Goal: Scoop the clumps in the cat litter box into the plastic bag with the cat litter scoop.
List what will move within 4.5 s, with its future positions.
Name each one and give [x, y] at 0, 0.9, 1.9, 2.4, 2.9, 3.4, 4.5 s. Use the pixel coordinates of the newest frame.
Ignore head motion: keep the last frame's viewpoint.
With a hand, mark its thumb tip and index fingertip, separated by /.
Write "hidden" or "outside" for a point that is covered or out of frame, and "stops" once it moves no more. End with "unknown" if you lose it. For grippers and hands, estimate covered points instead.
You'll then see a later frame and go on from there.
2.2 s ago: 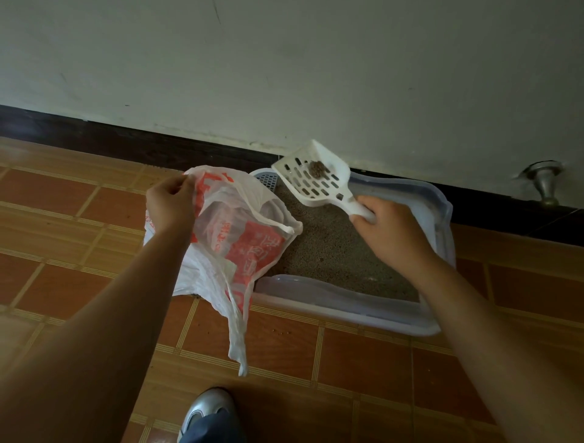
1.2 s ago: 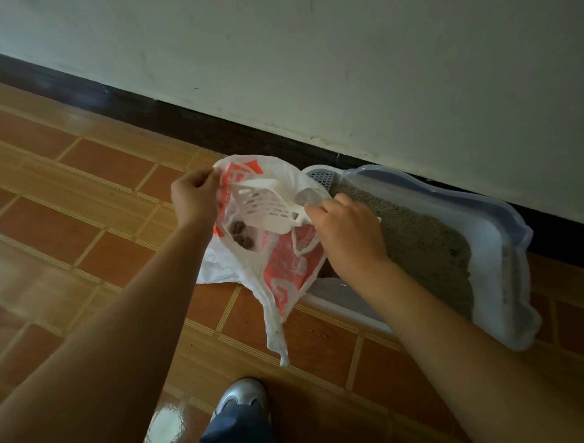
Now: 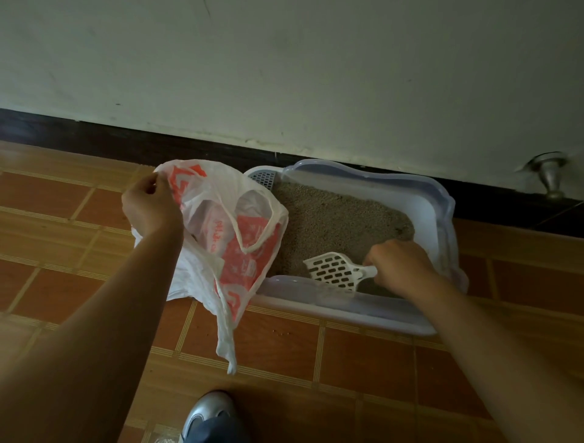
white slotted litter scoop: [341, 272] [297, 267] [336, 236] [346, 229] [347, 225] [316, 196] [200, 210]
white plastic bag with red print: [216, 239] [209, 240] [215, 239] [215, 239] [216, 240] [213, 241] [195, 245]
left hand: [160, 175]/[167, 171] [141, 177]/[147, 173] [156, 174]/[166, 172] [164, 175]/[172, 173] [166, 175]/[171, 170] [161, 176]/[166, 172] [128, 185]/[135, 183]
right hand: [379, 268]/[366, 268] [325, 285]/[316, 275] [362, 263]/[354, 247] [372, 257]/[365, 241] [372, 252]/[365, 236] [349, 223]/[341, 205] [251, 228]/[244, 214]

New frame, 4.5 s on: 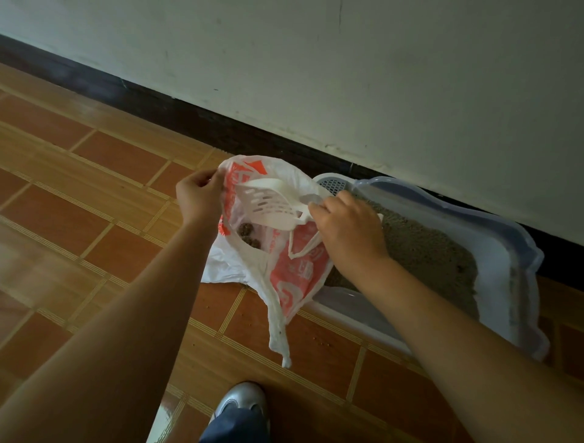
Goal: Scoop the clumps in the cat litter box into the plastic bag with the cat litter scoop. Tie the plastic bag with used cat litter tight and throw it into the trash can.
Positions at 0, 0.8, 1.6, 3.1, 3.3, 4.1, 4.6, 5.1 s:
white slotted litter scoop: [281, 206] [434, 241] [446, 287] [574, 333] [555, 340] [552, 329] stops
white plastic bag with red print: [265, 237] [284, 239] [289, 240] [319, 244] [320, 246] [309, 241] [295, 239] [285, 238]
left hand: [221, 169]/[226, 168] [261, 167]/[262, 164] [285, 171]/[283, 169] [366, 187]/[358, 188] [368, 193]/[361, 193] [350, 180]/[345, 185] [298, 175]/[299, 173] [245, 177]/[251, 172]
right hand: [325, 235]/[322, 220] [451, 275]/[448, 260] [456, 310]/[458, 302] [544, 355]/[545, 352] [525, 357]/[521, 358] [563, 334]/[558, 328] [421, 220]/[433, 192] [349, 203]/[341, 204]

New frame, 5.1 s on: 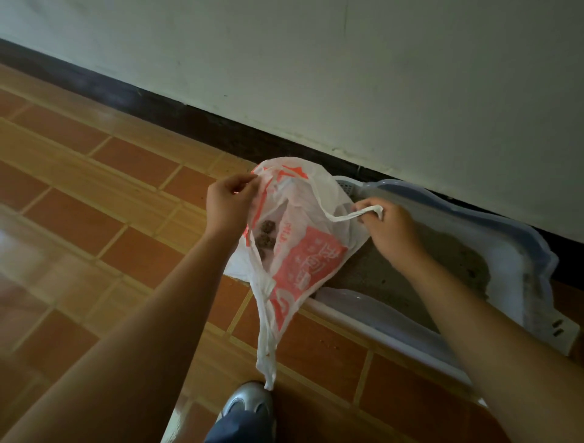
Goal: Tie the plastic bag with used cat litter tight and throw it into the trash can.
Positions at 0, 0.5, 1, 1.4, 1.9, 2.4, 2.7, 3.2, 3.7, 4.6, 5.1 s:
white plastic bag with red print: [292, 239] [287, 238] [287, 229] [288, 215] [263, 206] [259, 157] [265, 156] [274, 160] [268, 167] [249, 201] [261, 188]
left hand: [253, 179]/[259, 175] [237, 259]/[239, 225] [271, 284]/[265, 241] [273, 244]/[266, 222] [250, 199]/[254, 191] [235, 118]/[233, 111] [258, 107]/[250, 97] [292, 121]/[288, 100] [281, 187]/[277, 170] [253, 202]/[262, 190] [263, 185]/[255, 158]
right hand: [356, 206]/[348, 207] [358, 204]/[347, 209] [360, 221]/[349, 218] [360, 196]/[357, 163] [286, 63]/[248, 78] [327, 96]/[370, 14] [286, 181]/[299, 122] [284, 152]/[288, 148] [272, 132]/[270, 130] [292, 178]/[289, 158] [302, 173]/[298, 180]

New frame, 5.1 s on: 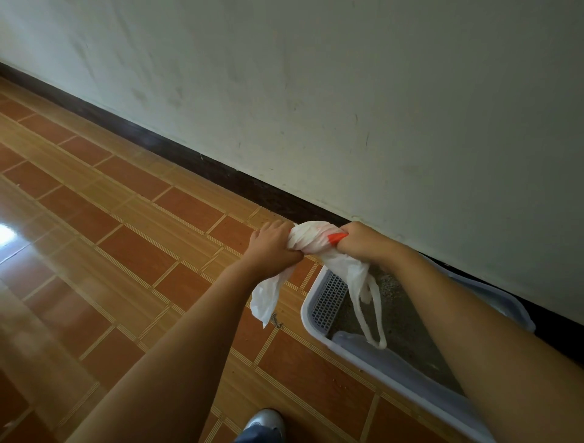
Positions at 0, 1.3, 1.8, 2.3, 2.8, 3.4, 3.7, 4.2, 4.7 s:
white plastic bag with red print: [301, 251] [300, 227] [306, 230] [310, 230] [295, 312] [289, 278] [299, 270] [302, 270] [307, 254]
left hand: [303, 250]/[298, 228] [298, 220]/[293, 209] [288, 196]/[296, 195] [286, 193]/[300, 190] [302, 278]/[314, 279] [295, 255]/[293, 237] [290, 245]/[293, 239] [292, 239]/[283, 234] [297, 227]/[293, 227]
right hand: [332, 244]/[328, 248] [300, 277]/[299, 275] [304, 277]/[294, 280] [311, 268]/[306, 274] [315, 254]/[307, 266] [305, 243]/[304, 256] [312, 233]/[312, 248] [311, 231]/[305, 234] [300, 239]/[296, 232]

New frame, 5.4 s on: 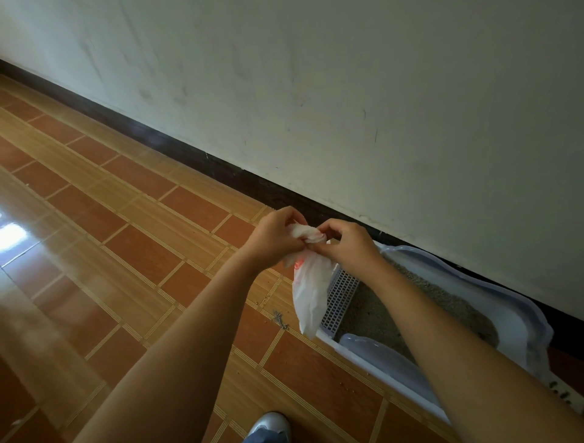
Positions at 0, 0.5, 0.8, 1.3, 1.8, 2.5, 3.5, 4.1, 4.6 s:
white plastic bag with red print: [310, 276] [293, 274] [295, 276] [302, 280] [310, 272] [306, 286] [269, 186] hidden hidden
left hand: [305, 242]/[307, 225] [282, 224]/[286, 216] [292, 230]/[297, 222] [303, 244]/[314, 234] [324, 232]/[325, 232] [315, 242]/[323, 260] [264, 129]/[273, 137] unknown
right hand: [305, 240]/[312, 234] [297, 233]/[302, 238] [306, 229]/[298, 213] [312, 227]/[311, 226] [321, 220]/[323, 222] [335, 209]/[334, 210] [309, 150]/[309, 149] unknown

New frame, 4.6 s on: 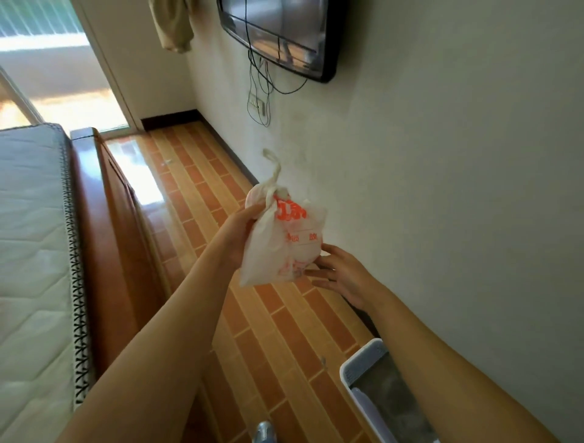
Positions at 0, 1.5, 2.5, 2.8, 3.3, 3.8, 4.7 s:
white plastic bag with red print: [281, 237] [150, 83] [97, 49] [94, 32] [75, 37] [39, 29] outside
left hand: [275, 205]/[288, 203] [138, 63]/[149, 64] [89, 39]/[97, 36] [88, 22]/[94, 22] [66, 23]/[71, 29] [28, 22]/[34, 19] outside
right hand: [314, 250]/[309, 244] [179, 103]/[174, 105] [121, 63]/[119, 67] [114, 51]/[112, 55] [94, 46]/[91, 48] [57, 35]/[53, 37] outside

